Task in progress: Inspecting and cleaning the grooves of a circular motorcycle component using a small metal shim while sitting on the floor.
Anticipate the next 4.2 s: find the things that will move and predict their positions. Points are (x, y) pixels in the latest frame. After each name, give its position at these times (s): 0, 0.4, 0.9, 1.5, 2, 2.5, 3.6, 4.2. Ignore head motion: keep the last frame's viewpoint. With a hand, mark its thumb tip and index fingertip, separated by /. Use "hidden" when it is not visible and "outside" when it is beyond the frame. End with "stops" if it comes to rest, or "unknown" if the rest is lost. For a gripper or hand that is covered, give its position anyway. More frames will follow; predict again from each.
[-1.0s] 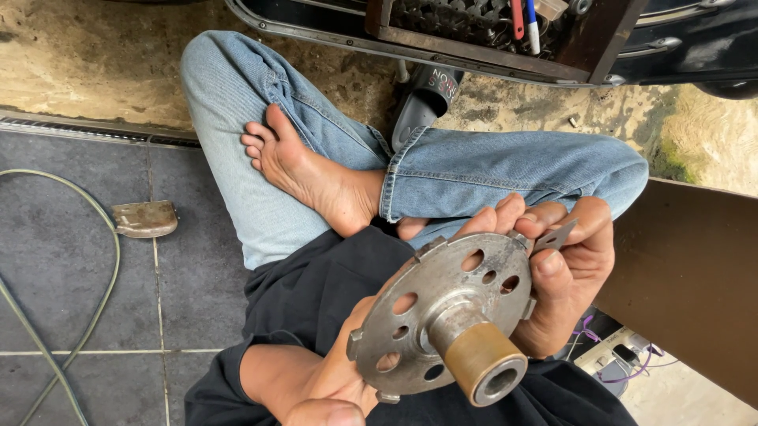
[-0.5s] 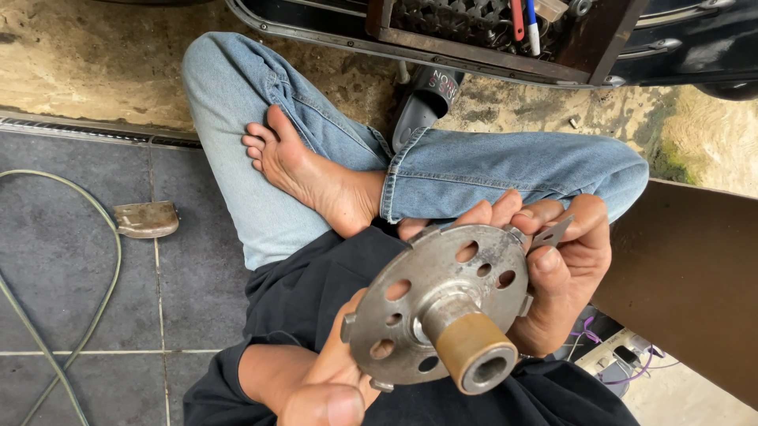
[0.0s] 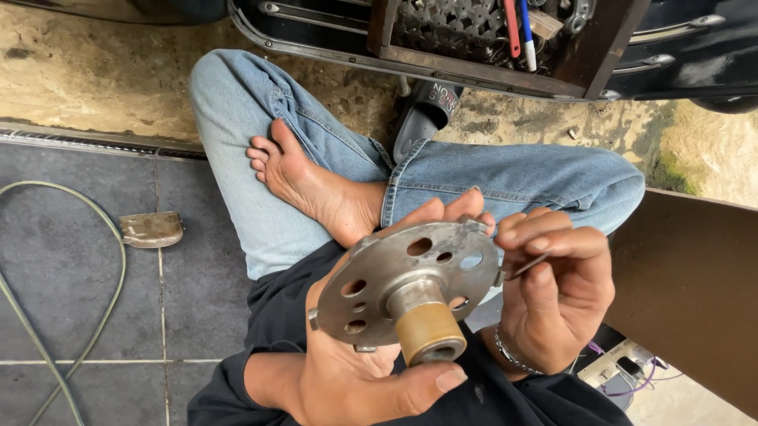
round perforated metal clutch plate with brass hub: (409, 288) (400, 284) (376, 296) (379, 299) (375, 292) (373, 291) (359, 289) (334, 283)
small thin metal shim: (528, 265) (506, 263) (472, 280) (464, 282) (464, 277) (462, 275) (425, 271) hidden
left hand: (456, 370)/(425, 215) (440, 351)/(408, 209) (426, 362)/(385, 216) (428, 363)/(386, 223) (420, 352)/(386, 216) (416, 359)/(373, 229) (404, 341)/(369, 217) (363, 353)/(328, 210)
right hand: (544, 269)/(546, 248) (520, 265)/(530, 244) (484, 270)/(490, 268) (487, 260)/(477, 268) (487, 267)/(476, 271) (490, 265)/(478, 270) (445, 263)/(437, 263) (429, 292)/(423, 286)

